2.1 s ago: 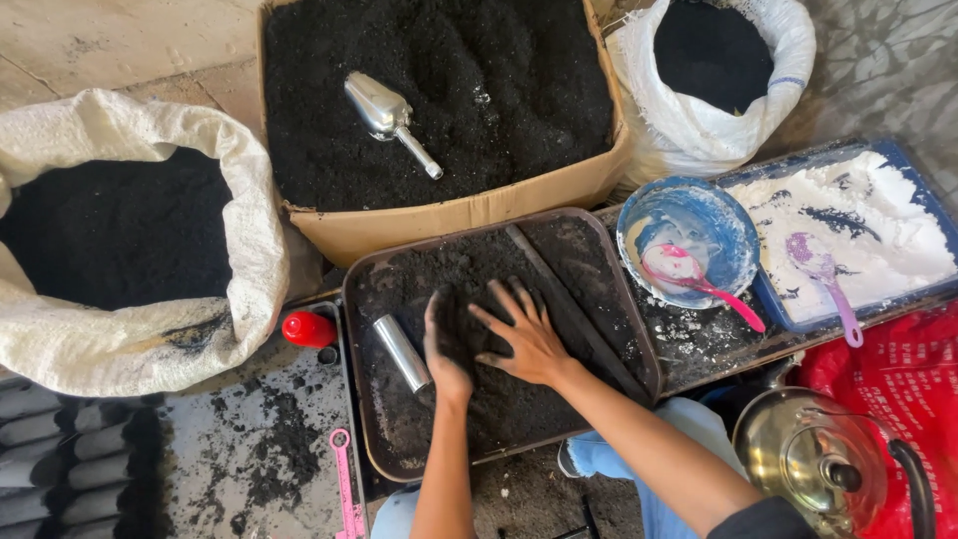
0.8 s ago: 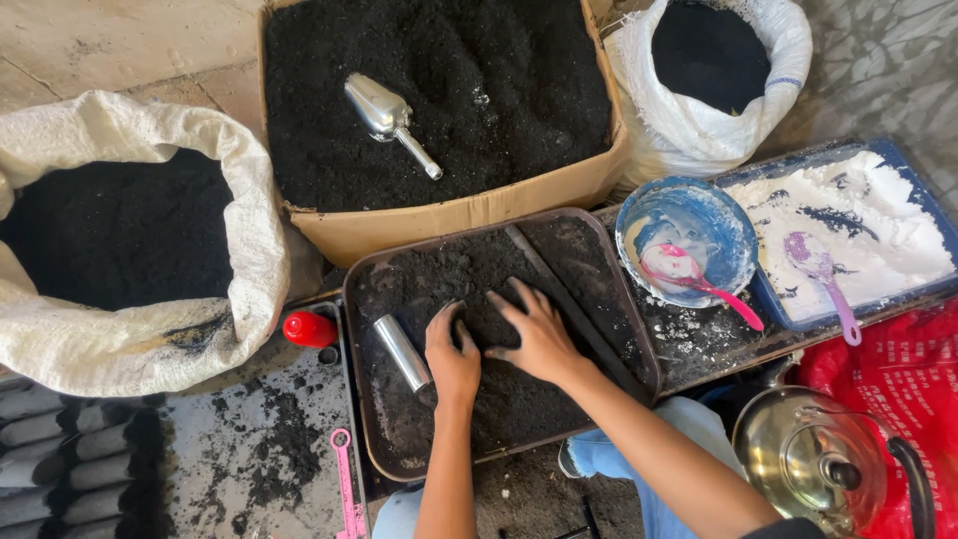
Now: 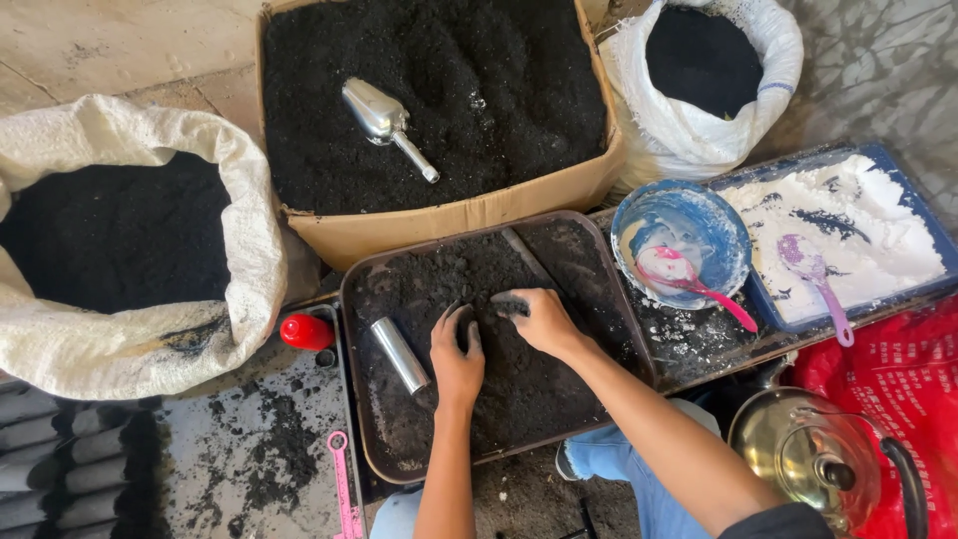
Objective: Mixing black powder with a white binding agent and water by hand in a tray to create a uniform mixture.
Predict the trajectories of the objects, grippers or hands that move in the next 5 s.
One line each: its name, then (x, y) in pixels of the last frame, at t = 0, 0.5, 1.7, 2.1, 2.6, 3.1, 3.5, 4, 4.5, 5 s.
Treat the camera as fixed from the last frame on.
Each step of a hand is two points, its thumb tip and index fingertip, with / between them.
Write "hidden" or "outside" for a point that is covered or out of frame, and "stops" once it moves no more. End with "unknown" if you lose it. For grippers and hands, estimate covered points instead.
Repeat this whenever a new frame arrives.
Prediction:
purple plastic spoon: (816, 275) (816, 275) (816, 275) (816, 275) (816, 275) (826, 268) (828, 258) (795, 258) (805, 251) (822, 238)
left hand: (468, 324)/(463, 306) (485, 322)/(479, 291) (484, 320)/(474, 300) (488, 324)/(480, 302) (513, 336)/(502, 306) (530, 337)/(502, 301) (529, 336)/(501, 302) unknown
right hand: (507, 312)/(503, 298) (511, 309)/(509, 300) (508, 323)/(512, 305) (519, 318)/(519, 294) (770, 269)/(792, 255) (822, 288)/(853, 295) (829, 281)/(835, 297) (787, 285)/(796, 280) (808, 273)/(812, 282) (826, 263)/(835, 273)

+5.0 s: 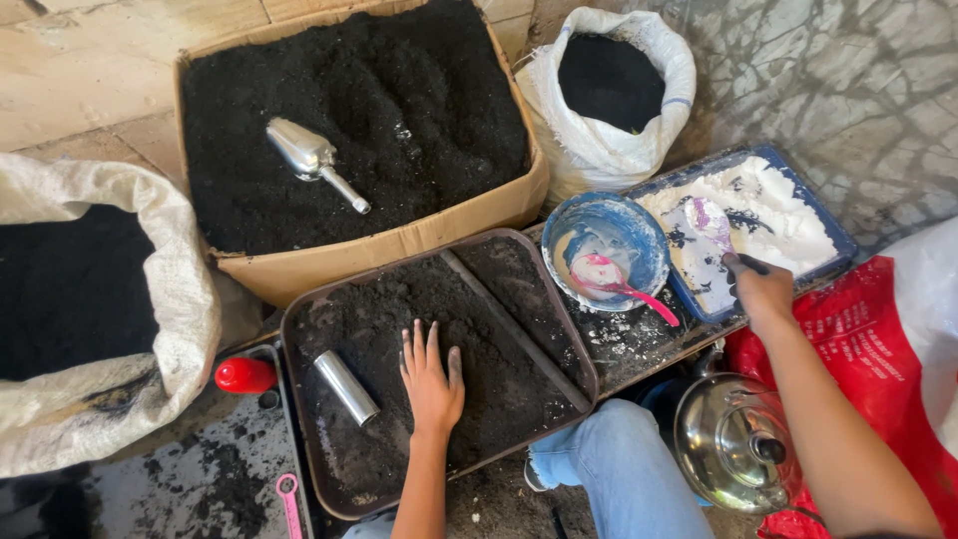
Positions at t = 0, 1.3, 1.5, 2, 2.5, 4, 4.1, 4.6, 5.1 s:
purple plastic spoon: (718, 237) (435, 300) (449, 307) (483, 348) (501, 338) (690, 242) (722, 240) (720, 279) (724, 287)
left hand: (454, 351)/(437, 324) (366, 358)/(364, 340) (367, 358)/(366, 339) (371, 358)/(370, 339) (383, 364)/(386, 344) (447, 360)/(402, 339) (454, 361)/(402, 338) stops
right hand: (727, 258)/(738, 266) (480, 309)/(484, 300) (501, 315)/(503, 308) (532, 358)/(533, 356) (541, 359)/(548, 353) (715, 272)/(721, 282) (745, 268)/(756, 273) (733, 308)/(767, 295) (767, 347)/(782, 353)

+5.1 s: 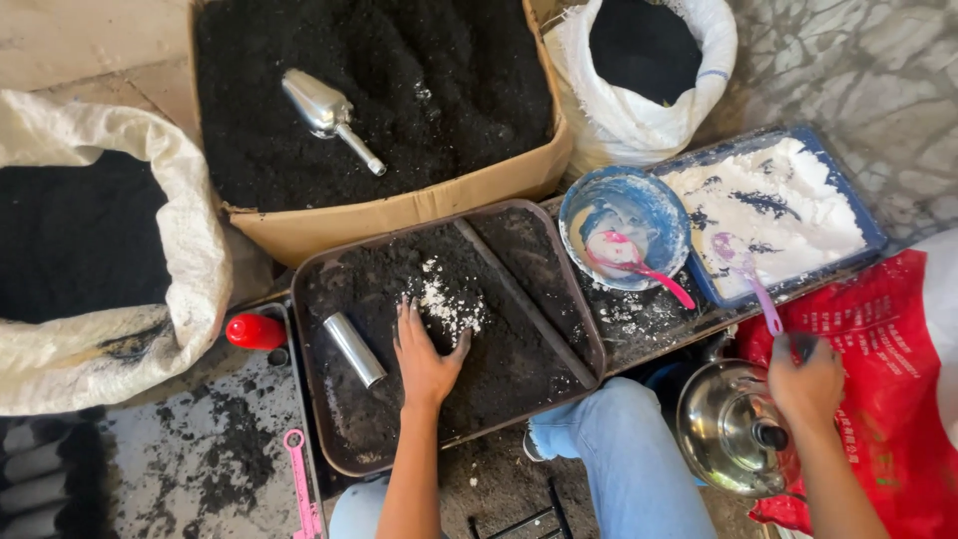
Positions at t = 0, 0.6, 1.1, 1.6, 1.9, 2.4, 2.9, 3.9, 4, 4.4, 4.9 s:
stainless steel kettle: (738, 427) (752, 436) (810, 462) (755, 427) (589, 416) (451, 472) (444, 451) (422, 444) (422, 445) (448, 429) (437, 440)
left hand: (468, 331)/(412, 303) (449, 329)/(408, 306) (434, 329)/(403, 306) (394, 328)/(386, 309) (376, 329)/(375, 313) stops
right hand: (782, 336)/(796, 343) (794, 406)/(810, 453) (870, 430)/(884, 459) (856, 359)/(891, 401) (689, 318)/(751, 349) (577, 299)/(655, 320) (548, 287)/(623, 311) (506, 284)/(570, 282) (502, 282)/(576, 278) (522, 280)/(553, 254) (519, 281)/(549, 257)

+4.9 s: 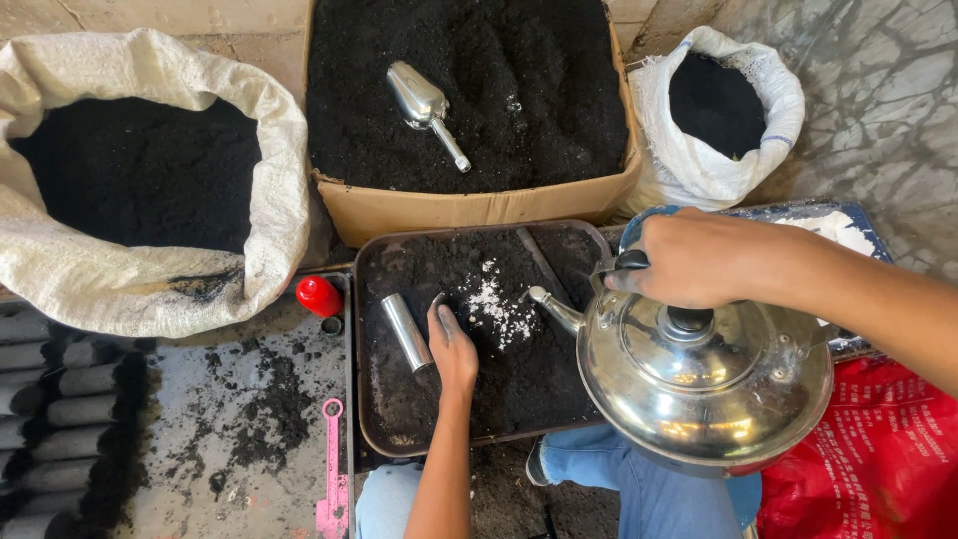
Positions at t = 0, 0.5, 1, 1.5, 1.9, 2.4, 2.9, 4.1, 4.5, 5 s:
stainless steel kettle: (702, 359) (689, 359) (780, 408) (875, 536) (816, 514) (764, 482) (753, 483) (760, 454) stops
clump of black powder mixture: (495, 311) (495, 311) (495, 311) (495, 311) (495, 311) (495, 311) (495, 311) (491, 307) (481, 325) (472, 298)
left hand: (440, 310)/(441, 300) (444, 310)/(442, 297) (486, 311)/(470, 293) (501, 316)/(479, 295) (492, 320)/(474, 299) (485, 319)/(470, 300) (485, 317)/(469, 297) (458, 287)/(467, 263) (444, 293)/(461, 270) (460, 293)/(467, 274)
right hand: (636, 279)/(657, 265) (656, 292)/(726, 318) (915, 369)/(937, 369) outside (875, 502)/outside (808, 465)/(821, 522) (801, 474)/(834, 489) (506, 281)/(502, 248) (484, 354)/(482, 307) (475, 302)/(478, 298)

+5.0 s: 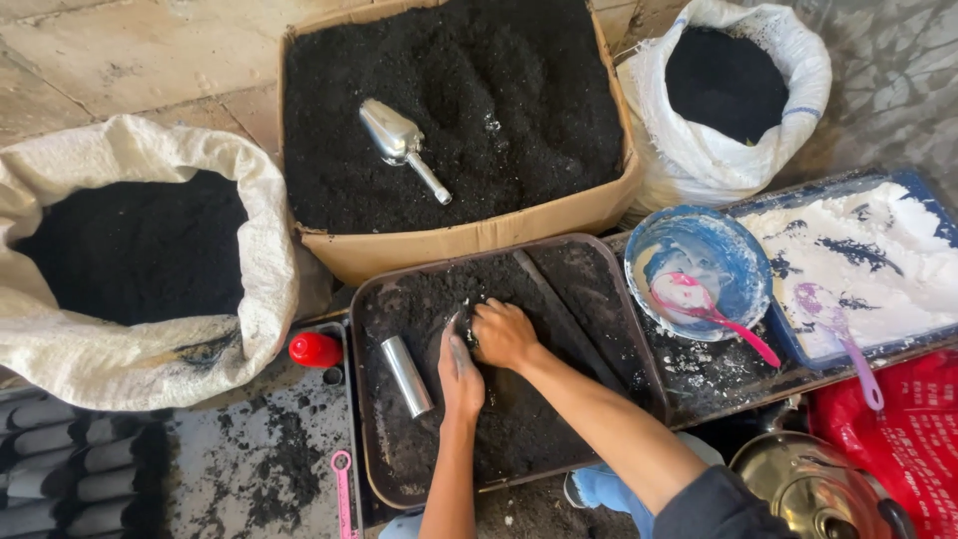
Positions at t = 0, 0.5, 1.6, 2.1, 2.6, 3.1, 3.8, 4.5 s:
clump of black powder mixture: (474, 329) (489, 370) (483, 339) (489, 368) (469, 338) (474, 337) (466, 358) (478, 365)
left hand: (448, 337)/(457, 313) (474, 365)/(464, 341) (453, 366)/(456, 336) (461, 381)/(451, 341) (454, 358)/(449, 326) (444, 347)/(447, 318) (420, 362)/(419, 337) (419, 357)/(436, 331)
right hand: (475, 336)/(479, 332) (506, 412)/(487, 351) (486, 333)/(485, 316) (492, 415)/(465, 366) (476, 347)/(467, 321) (468, 355)/(457, 295) (470, 350)/(484, 357) (497, 382)/(478, 354)

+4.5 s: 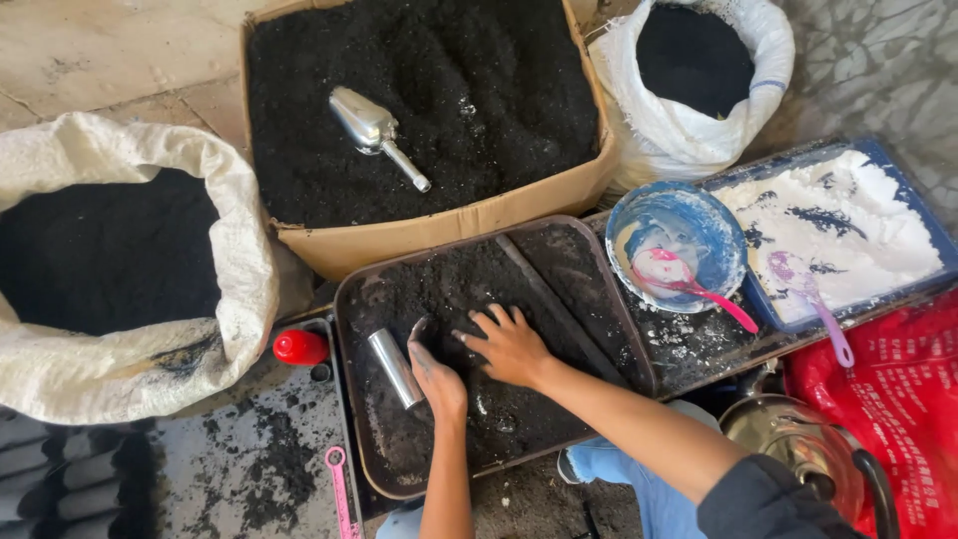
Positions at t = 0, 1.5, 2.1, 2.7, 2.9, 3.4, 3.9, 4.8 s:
clump of black powder mixture: (467, 350) (486, 332) (459, 308) (484, 358) (478, 344) (474, 336) (475, 368) (497, 357)
left hand: (408, 344)/(423, 318) (511, 358)/(498, 335) (452, 315)/(428, 286) (484, 367)/(476, 341) (483, 349)/(466, 339) (455, 332)/(465, 333) (443, 375)/(444, 340) (507, 336)/(500, 297)
right hand: (486, 366)/(466, 339) (495, 336)/(493, 329) (458, 285)/(453, 286) (494, 366)/(482, 339) (481, 343)/(487, 338) (478, 343)/(480, 329) (465, 397)/(456, 343) (503, 405)/(500, 357)

